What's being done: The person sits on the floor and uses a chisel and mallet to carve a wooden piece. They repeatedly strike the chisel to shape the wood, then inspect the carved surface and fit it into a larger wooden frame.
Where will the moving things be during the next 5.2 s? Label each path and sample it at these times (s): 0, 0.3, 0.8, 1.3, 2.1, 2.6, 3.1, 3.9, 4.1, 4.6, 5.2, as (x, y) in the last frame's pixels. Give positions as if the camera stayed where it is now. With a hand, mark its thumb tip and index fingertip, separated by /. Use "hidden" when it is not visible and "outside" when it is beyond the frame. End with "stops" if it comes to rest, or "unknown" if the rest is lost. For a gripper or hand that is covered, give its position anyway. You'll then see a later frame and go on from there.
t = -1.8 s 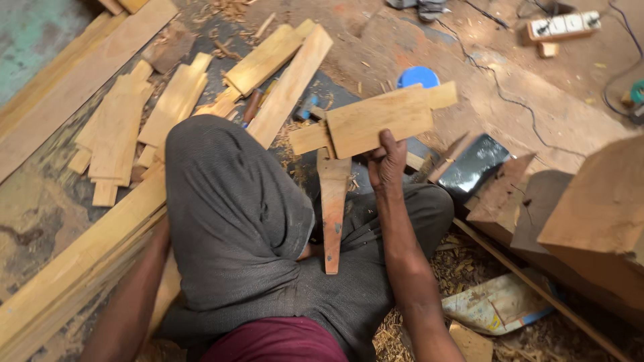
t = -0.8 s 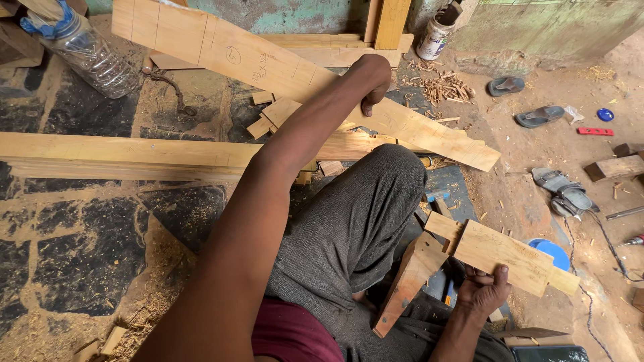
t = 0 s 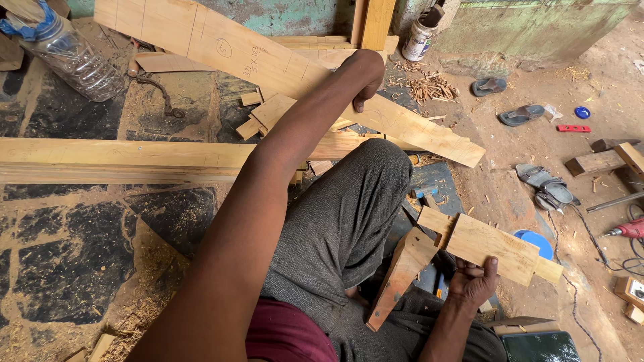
pale short board with tenons: (491, 249) (493, 251) (497, 253) (496, 254) (490, 253) (481, 248) (487, 244) (476, 140) (470, 144) (470, 156) (463, 170)
long tapered mortised plank: (292, 76) (292, 77) (288, 76) (359, 119) (418, 180) (406, 189) stops
left hand: (363, 116)/(355, 100) (363, 116)/(356, 100) (357, 115)/(356, 97) (346, 120)/(335, 106) (295, 210)/(296, 208) (346, 180)/(348, 175) (486, 250)/(491, 223) (475, 155)/(461, 137) (468, 161)/(459, 142) (459, 177)/(455, 159) (437, 192)/(436, 183)
right hand: (495, 258)/(488, 255) (498, 260)/(489, 258) (500, 265)/(492, 253) (501, 266)/(500, 263) (497, 269)/(492, 260) (486, 266)/(485, 255) (485, 261)/(496, 246) (487, 251)/(488, 245) (487, 249)/(488, 243) (475, 250)/(475, 244) (470, 256)/(474, 250)

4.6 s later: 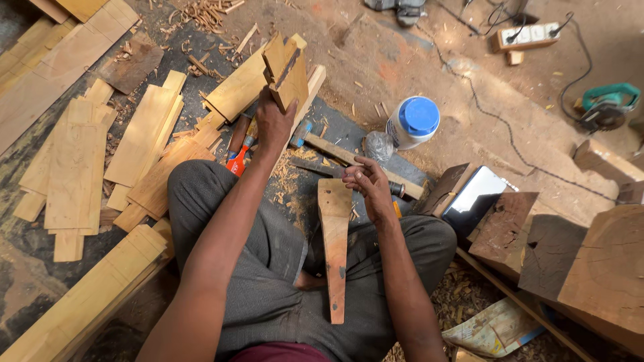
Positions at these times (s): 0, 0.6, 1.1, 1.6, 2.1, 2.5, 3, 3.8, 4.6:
pale short board with tenons: (287, 72) (295, 83) (291, 94) stops
orange-brown short board with tenons: (166, 174) (166, 174) (166, 174) (173, 185) (11, 174) (21, 283) (303, 200) (338, 168) (334, 182)
left hand: (296, 103)/(277, 88) (296, 125)/(288, 116) (238, 153)/(228, 131) (179, 180)/(163, 169) outside outside (294, 198)/(257, 176) (331, 159)/(318, 139) (323, 186)/(325, 164)
right hand: (357, 172)/(355, 159) (360, 172)/(360, 160) (364, 174)/(363, 162) (368, 172)/(370, 161) (371, 172)/(371, 160) (345, 197)/(342, 179) (335, 219)/(335, 196) (362, 205)/(363, 188) (365, 203)/(367, 187)

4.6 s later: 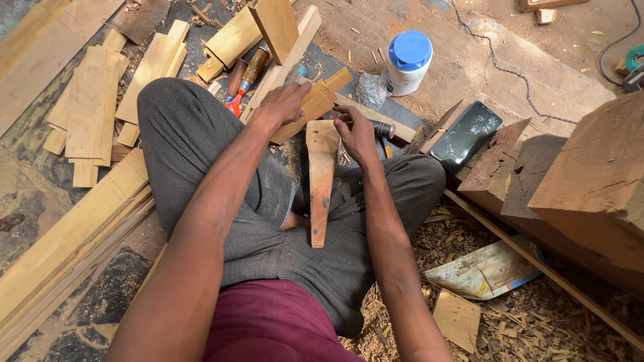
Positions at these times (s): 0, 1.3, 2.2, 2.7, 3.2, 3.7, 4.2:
orange-brown short board with tenons: (310, 106) (261, 71) (261, 104) (251, 111) stops
brown wooden-handled chisel: (235, 79) (235, 79) (235, 79) (235, 79) (235, 79) (247, 73) (252, 82)
left hand: (302, 112)/(304, 89) (264, 87)/(252, 65) (255, 127)/(245, 113) (300, 165)/(294, 155) (299, 156)/(297, 146) (249, 71)/(245, 76) (257, 89)/(242, 82)
right hand: (336, 122)/(339, 108) (316, 145)/(339, 123) (320, 139)/(342, 123) (349, 129)/(354, 119) (357, 137)/(358, 123) (331, 157)/(346, 150) (309, 169)/(333, 161)

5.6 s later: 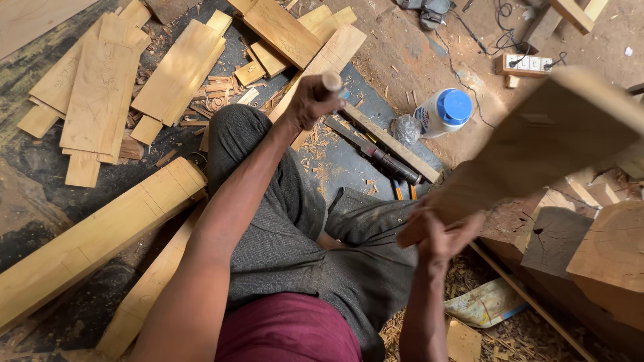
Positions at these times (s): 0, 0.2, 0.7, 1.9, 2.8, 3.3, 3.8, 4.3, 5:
tapered wooden mallet: (523, 151) (577, 195) (403, 106) hidden (428, 138) (497, 82) (383, 52) (491, 47) (641, 171)
brown wooden-handled chisel: (324, 93) (330, 96) (320, 96) (323, 103) (317, 25) (336, 41) (336, 38) (326, 41) (336, 115)
left hand: (347, 101)/(340, 97) (351, 100)/(345, 95) (347, 111)/(339, 105) (346, 109)/(341, 102) (341, 31)/(328, 37) (358, 49)/(339, 48) (345, 55)/(340, 49) (343, 52)/(337, 51) (354, 119)/(348, 114)
right hand: (432, 217)/(457, 193) (559, 196)/(567, 156) (392, 173)/(416, 151) (494, 153)/(519, 132) (396, 179)/(407, 174) (480, 85)/(490, 73) (389, 84)/(401, 76) (458, 78)/(452, 83) (439, 158)/(457, 136)

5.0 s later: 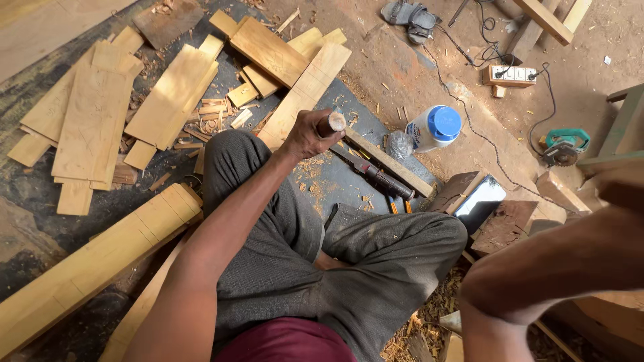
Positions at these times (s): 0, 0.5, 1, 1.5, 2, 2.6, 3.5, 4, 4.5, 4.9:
tapered wooden mallet: (619, 189) (428, 153) (496, 141) (381, 49) (374, 80) (523, 116) (361, 151) (362, 232) (386, 245) (386, 245)
brown wooden-handled chisel: (326, 129) (277, 79) (325, 65) (327, 68) (320, 75) (304, 85) (318, 113) (326, 130) (398, 224) (368, 221)
left hand: (344, 131)/(338, 126) (312, 72)/(301, 74) (347, 66)/(334, 66) (343, 74)/(336, 69) (335, 74)/(328, 73) (326, 89)/(317, 85) (329, 127)/(321, 124) (352, 133)/(336, 122) (358, 197)/(363, 178) (282, 149)/(272, 123)
right hand: (427, 173)/(445, 151) (397, 205)/(410, 193) (496, 146)/(505, 137) (385, 105)/(392, 97) (379, 126)/(383, 125) (461, 174)/(474, 149) (357, 212)/(375, 196) (360, 249)/(351, 246) (400, 196)/(394, 199) (364, 199)/(362, 199)

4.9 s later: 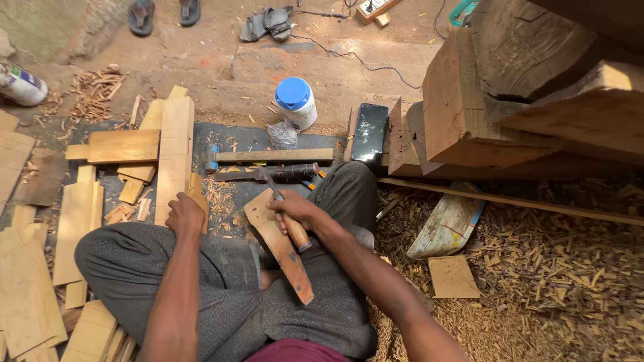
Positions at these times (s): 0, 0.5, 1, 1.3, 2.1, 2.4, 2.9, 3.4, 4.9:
orange-brown short board with tenons: (197, 198) (61, 102) (214, 197) (215, 204) (189, 198) (190, 198) (212, 192) (193, 207) (204, 211)
brown wooden-handled chisel: (289, 219) (305, 205) (300, 205) (300, 208) (301, 211) stops
left hand: (197, 208)/(175, 195) (28, 123)/(15, 115) (154, 248)/(160, 243) (152, 267)/(159, 261) (158, 259)/(169, 255) (156, 262)/(169, 257) (153, 259)/(169, 254) (176, 266)/(194, 260) (253, 250)/(240, 247)
right hand: (267, 204)/(270, 204) (288, 184)/(293, 186) (281, 186)/(286, 188) (281, 188)/(286, 190) (282, 189)/(287, 191) stops

